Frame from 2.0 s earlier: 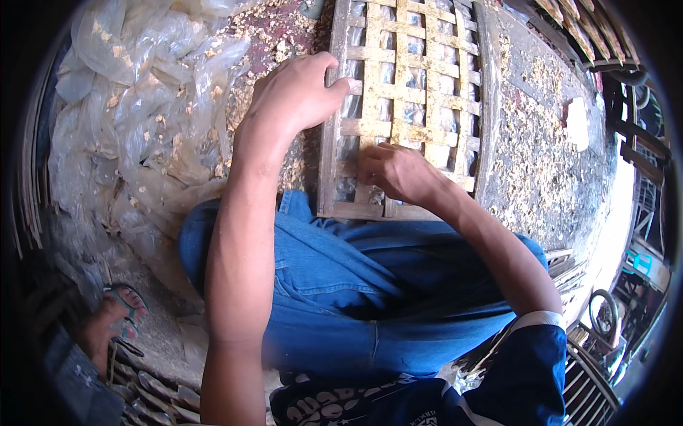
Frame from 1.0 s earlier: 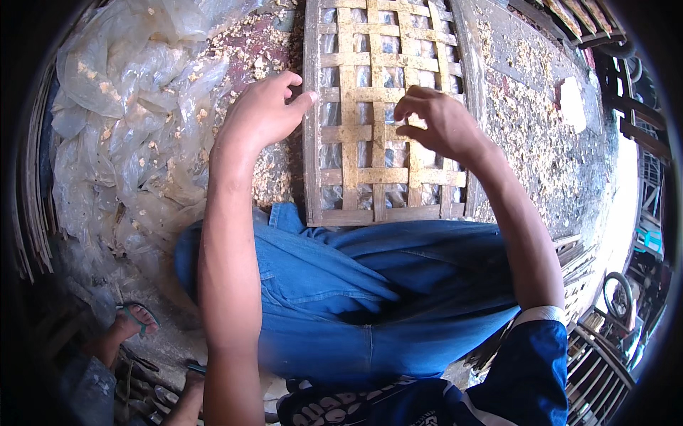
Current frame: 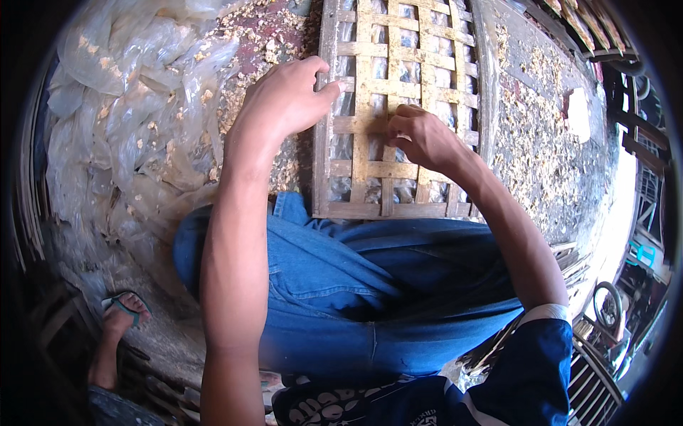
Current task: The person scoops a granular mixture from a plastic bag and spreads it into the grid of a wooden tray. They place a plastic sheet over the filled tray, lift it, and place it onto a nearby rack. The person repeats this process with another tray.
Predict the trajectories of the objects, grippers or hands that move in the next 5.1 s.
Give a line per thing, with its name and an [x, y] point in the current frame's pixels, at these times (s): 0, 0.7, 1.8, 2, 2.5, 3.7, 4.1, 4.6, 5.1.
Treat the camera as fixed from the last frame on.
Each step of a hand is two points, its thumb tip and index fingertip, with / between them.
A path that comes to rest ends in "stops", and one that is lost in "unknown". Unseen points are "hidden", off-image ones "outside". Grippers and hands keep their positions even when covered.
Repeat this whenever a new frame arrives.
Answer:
left hand: [338, 86]/[319, 70] [330, 83]/[311, 66] [320, 77]/[300, 66] [321, 75]/[300, 65] [310, 73]/[292, 62] [328, 86]/[311, 74] stops
right hand: [387, 143]/[390, 135] [539, 87]/[533, 87] [390, 144]/[392, 137] [389, 140]/[390, 135] [427, 91]/[432, 92] [417, 133]/[421, 131] [413, 132]/[416, 128] [414, 129]/[414, 130] [518, 81]/[515, 81]

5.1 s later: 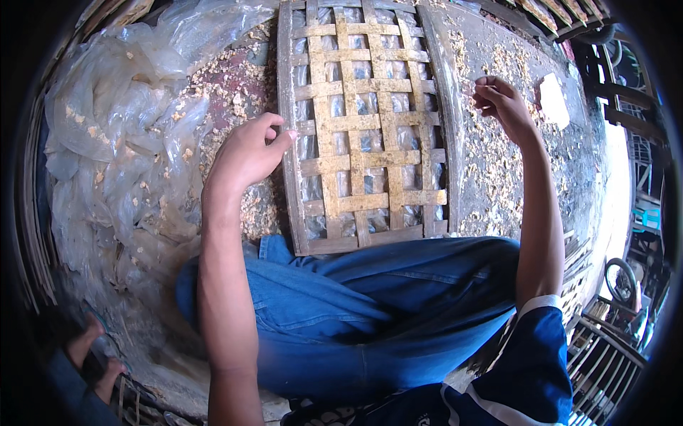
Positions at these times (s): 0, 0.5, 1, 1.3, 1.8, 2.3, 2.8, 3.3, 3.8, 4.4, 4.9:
woven bamboo lattice tray: [365, 117] [365, 117] [365, 117] [365, 117] [365, 117] [365, 117] [365, 117] [362, 118] [387, 93] [527, 66] [580, 131]
left hand: [292, 133]/[277, 122] [290, 135]/[276, 123] [294, 134]/[279, 122] [293, 132]/[278, 121] [289, 135]/[274, 125] [284, 140]/[267, 130] [293, 139]/[280, 140] [293, 136]/[280, 138] [299, 117]/[286, 106] [403, 82]/[386, 25] [499, 99]/[508, 64]
right hand: [478, 87]/[475, 87] [392, 162]/[394, 155] [393, 162]/[396, 161] [398, 149]/[403, 148] [483, 93]/[485, 88] [383, 90]/[383, 85] [381, 89]/[386, 88] [443, 105]/[450, 102] [472, 83]/[476, 100] [623, 152]/[601, 135] [607, 222]/[594, 212]

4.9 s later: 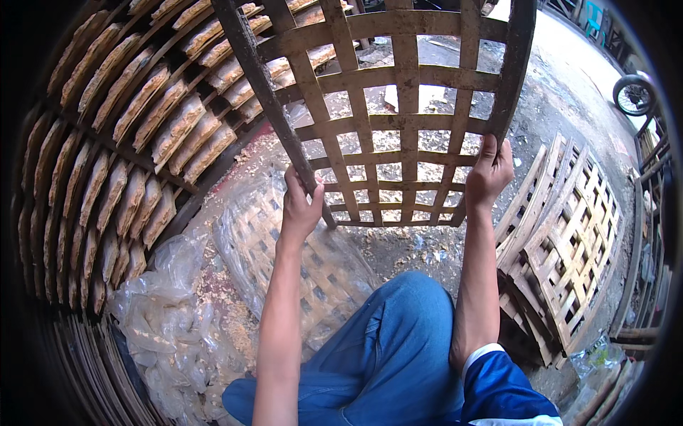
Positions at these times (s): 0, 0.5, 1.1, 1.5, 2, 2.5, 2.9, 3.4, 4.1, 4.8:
woven bamboo lattice tray: [391, 115] [424, 124] [419, 132] [419, 128] [422, 126] [416, 123] [415, 123] [420, 129] [419, 121] [418, 120]
left hand: [320, 185]/[300, 161] [343, 183]/[327, 152] [344, 195]/[325, 168] [349, 196]/[339, 181] [333, 149]/[316, 122] [333, 156]/[318, 139] [334, 168]/[324, 135] [342, 160]/[327, 149] [324, 123]/[317, 116] [332, 156]/[326, 154]
right hand: [492, 133]/[483, 141] [513, 149]/[504, 151] [515, 163]/[504, 161] [514, 174]/[503, 171] [513, 169]/[503, 164] [509, 168]/[500, 163] [511, 170]/[502, 165] [514, 175]/[507, 172] [509, 171]/[502, 170] [506, 168]/[499, 167]

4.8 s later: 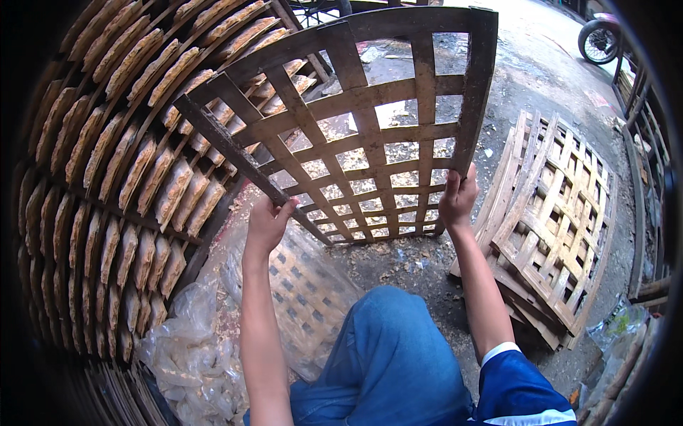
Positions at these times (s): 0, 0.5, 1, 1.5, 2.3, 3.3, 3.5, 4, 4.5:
woven bamboo lattice tray: [363, 147] [364, 144] [369, 149] [366, 149] [222, 291] [276, 297] [276, 299] [268, 307] [268, 307]
left hand: [294, 199]/[291, 197] [325, 250]/[321, 239] [331, 247]/[320, 230] [318, 229]/[316, 220] [230, 335]/[238, 340] [265, 327]/[267, 327] [264, 324]/[261, 321] [185, 361]/[175, 369] [145, 375]/[145, 377]
right hand: [452, 168]/[451, 168] [454, 169]/[449, 166] [461, 165]/[456, 164] [464, 164]/[458, 159] [254, 225]/[278, 225] [315, 248]/[312, 233] [314, 247]/[310, 234] [311, 251]/[307, 240] [312, 254]/[306, 243]

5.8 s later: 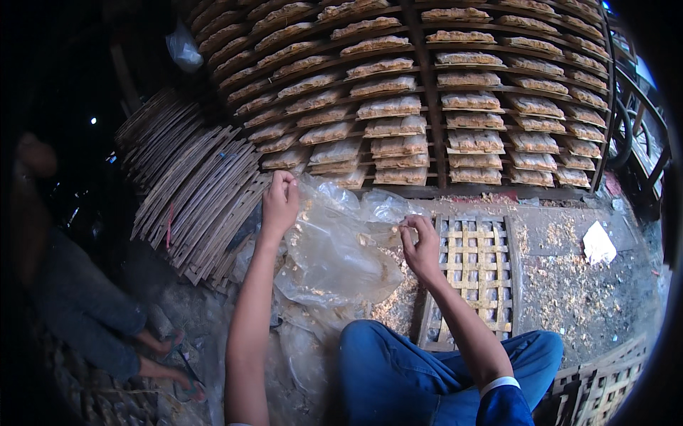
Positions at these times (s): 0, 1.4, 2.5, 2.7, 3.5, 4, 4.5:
translucent plastic sheet: [336, 245] [353, 234] [358, 242] [350, 242] [368, 222] [393, 205] [406, 207]
left hand: [294, 182]/[290, 180] [363, 175]/[359, 171] [360, 191]/[357, 186] [351, 188]/[349, 183] [344, 195]/[337, 190] [354, 190]/[351, 181] [375, 219]/[370, 213]
right hand: [403, 230]/[406, 224] [393, 200]/[396, 185] [370, 221]/[373, 208] [385, 238]/[388, 232] [387, 144]/[384, 143] [390, 110]/[386, 105] [404, 98]/[401, 93]

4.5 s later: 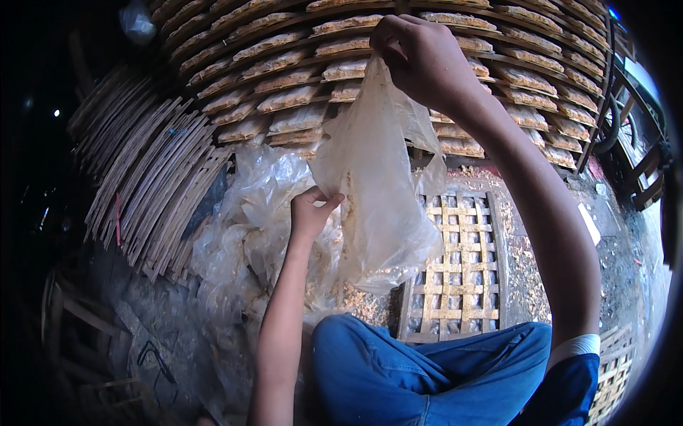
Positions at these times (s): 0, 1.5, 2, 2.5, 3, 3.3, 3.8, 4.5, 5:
translucent plastic sheet: [379, 186] [412, 159] [408, 171] [385, 242] [383, 217] [374, 210] [367, 196] [323, 168] [299, 203]
left hand: [338, 198]/[332, 191] [345, 218]/[338, 213] [316, 171]/[308, 162] [364, 189]/[359, 181] [321, 191]/[321, 183] [320, 170]/[320, 163] [327, 190]/[319, 176] [264, 140]/[259, 138] [283, 180]/[283, 160]
right hand: [381, 47]/[377, 41] [491, 27]/[489, 23] [534, 168]/[537, 165] [395, 208]/[401, 171] [422, 158]/[414, 153] [429, 162]/[432, 140] [385, 139]/[394, 136] [388, 82]/[403, 45] [357, 136]/[347, 131]

